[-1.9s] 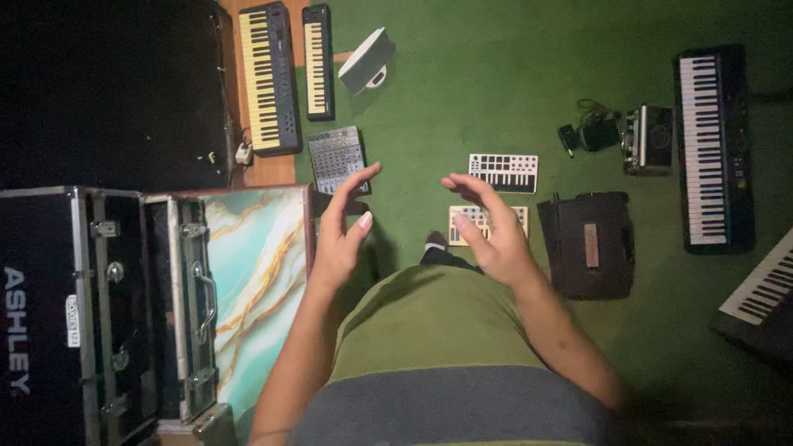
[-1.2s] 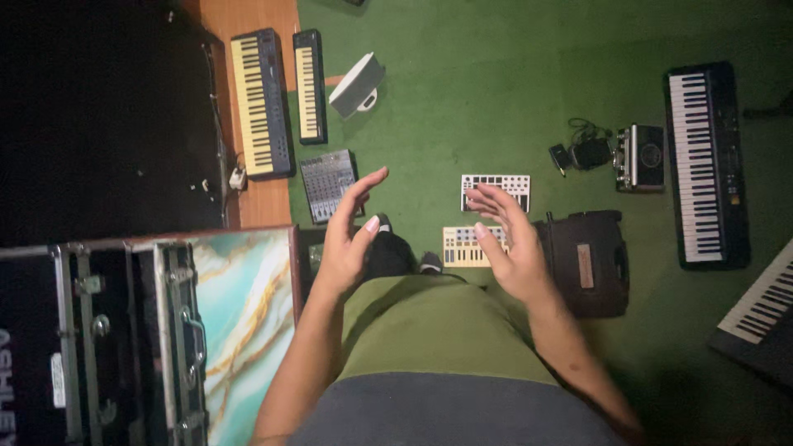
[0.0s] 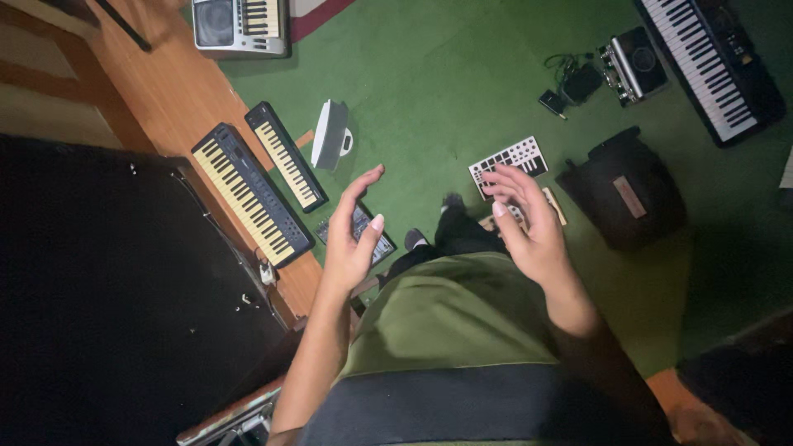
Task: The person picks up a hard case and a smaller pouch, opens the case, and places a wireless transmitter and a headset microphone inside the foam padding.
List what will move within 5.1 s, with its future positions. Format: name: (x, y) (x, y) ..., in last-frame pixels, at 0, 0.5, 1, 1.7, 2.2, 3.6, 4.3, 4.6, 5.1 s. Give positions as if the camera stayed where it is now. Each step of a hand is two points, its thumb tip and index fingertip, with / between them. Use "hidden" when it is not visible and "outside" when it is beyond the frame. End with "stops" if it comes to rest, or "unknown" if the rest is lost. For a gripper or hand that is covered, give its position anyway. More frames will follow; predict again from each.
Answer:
left hand: (381, 222)/(375, 176) (390, 127)/(379, 82) (441, 25)/outside outside outside outside outside outside outside
right hand: (497, 206)/(498, 168) (520, 105)/(521, 68) outside outside outside outside outside outside outside

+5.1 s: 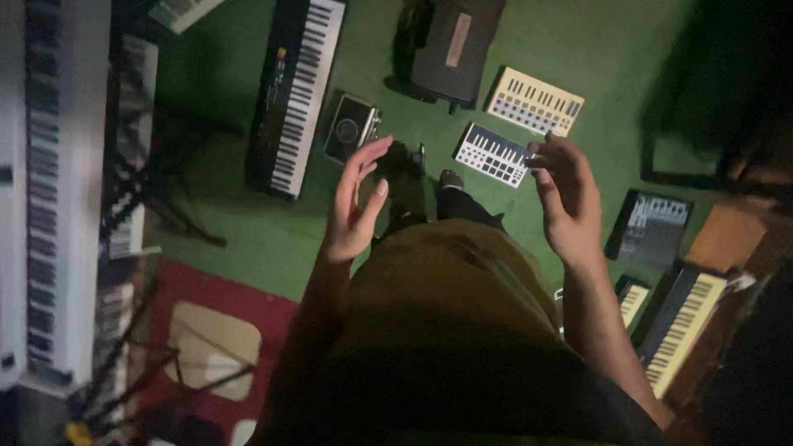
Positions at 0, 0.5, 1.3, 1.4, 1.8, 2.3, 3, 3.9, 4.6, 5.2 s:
small black AKG hard case with silver edges: (351, 129) (351, 129) (351, 129) (351, 129) (351, 129) (351, 129) (351, 129) (345, 131) (371, 157) (411, 164)
left hand: (386, 183)/(381, 144) (332, 214)/(314, 183) (284, 229)/(258, 208) (281, 228)/(263, 207) (288, 205)/(279, 191) (331, 187)/(322, 182) (345, 167)/(337, 176) (332, 158)/(335, 170) (334, 217)/(333, 211) (340, 182)/(338, 175)
right hand: (540, 172)/(549, 138) (465, 133)/(459, 98) (377, 146)/(365, 120) (375, 146)/(366, 122) (374, 133)/(369, 114) (376, 124)/(373, 113) (364, 96)/(366, 89) (367, 103)/(370, 98) (437, 111)/(439, 99) (507, 116)/(500, 82)

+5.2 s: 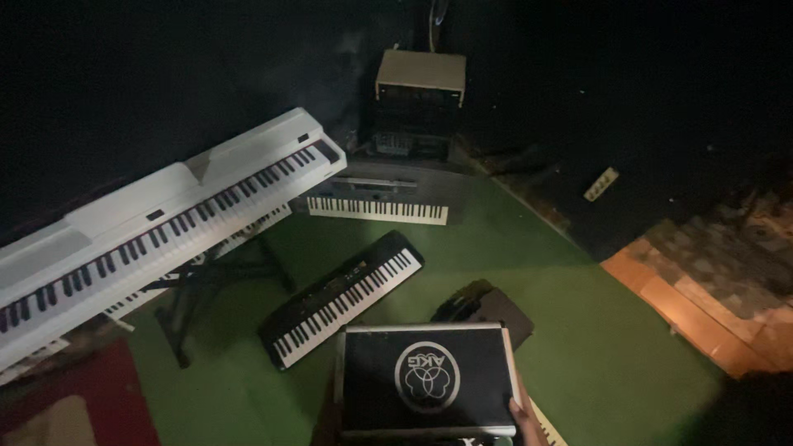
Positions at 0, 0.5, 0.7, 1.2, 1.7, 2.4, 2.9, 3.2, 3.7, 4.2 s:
small black AKG hard case with silver edges: (426, 379) (436, 396) (430, 405) outside outside outside outside outside outside outside
left hand: (369, 358)/(367, 354) (366, 373)/(377, 375) (356, 376)/(368, 375) (337, 409)/(351, 390) outside outside outside outside outside outside
right hand: (509, 387)/(511, 364) outside/(531, 415) outside outside outside outside outside outside outside outside

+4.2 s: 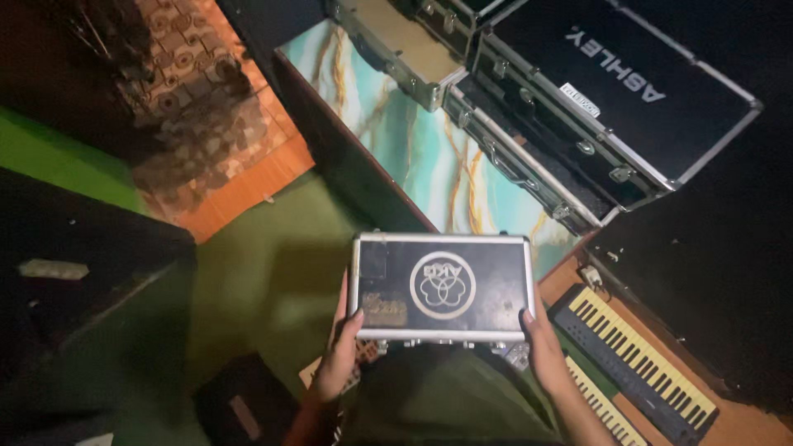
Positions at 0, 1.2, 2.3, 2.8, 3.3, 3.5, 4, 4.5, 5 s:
small black AKG hard case with silver edges: (441, 286) (480, 179) (485, 202) (489, 199) (489, 198) (489, 197) (496, 185) (498, 178) (511, 167)
left hand: (361, 311)/(351, 265) (426, 138)/(437, 120) (444, 169)/(454, 147) (445, 167)/(448, 153) (440, 169)/(438, 165) (436, 168)/(440, 161) (446, 159)/(453, 132) (467, 124)/(469, 114) (502, 115)/(507, 77)
right hand: (526, 312)/(530, 280) (517, 223)/(535, 220) (514, 244)/(535, 240) (515, 239)/(532, 241) (516, 241)/(523, 248) (516, 243)/(523, 247) (518, 234)/(543, 236) (553, 210)/(577, 213) (575, 177)/(617, 173)

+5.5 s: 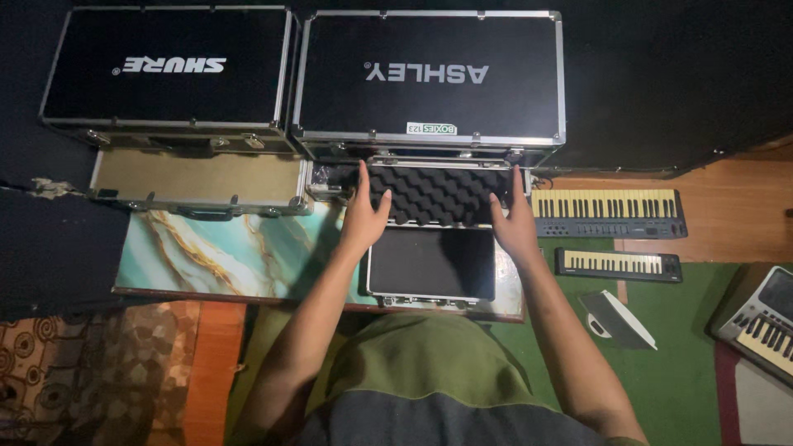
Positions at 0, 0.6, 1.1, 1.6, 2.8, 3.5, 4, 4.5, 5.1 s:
left hand: (388, 195)/(358, 160) (395, 247)/(374, 204) (419, 297)/(403, 251) (430, 294)/(420, 248) (482, 341)/(509, 303) outside outside outside outside
right hand: (492, 197)/(520, 164) (507, 245)/(524, 207) (521, 301)/(536, 258) (536, 314)/(554, 275) (552, 445)/(598, 440) outside outside outside outside

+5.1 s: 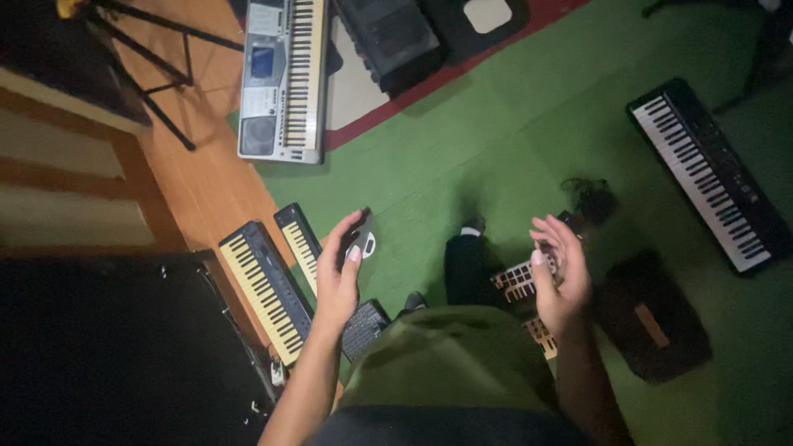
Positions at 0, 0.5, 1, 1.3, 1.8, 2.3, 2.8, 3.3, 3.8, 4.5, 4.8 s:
left hand: (358, 250)/(355, 217) (450, 123)/(445, 90) (539, 32)/(541, 9) outside outside outside outside outside outside outside outside
right hand: (537, 254)/(551, 219) (633, 129)/(658, 90) (684, 70)/(709, 38) (701, 26)/(732, 1) (710, 18)/(742, 15) (739, 58)/(771, 74) outside outside outside outside outside

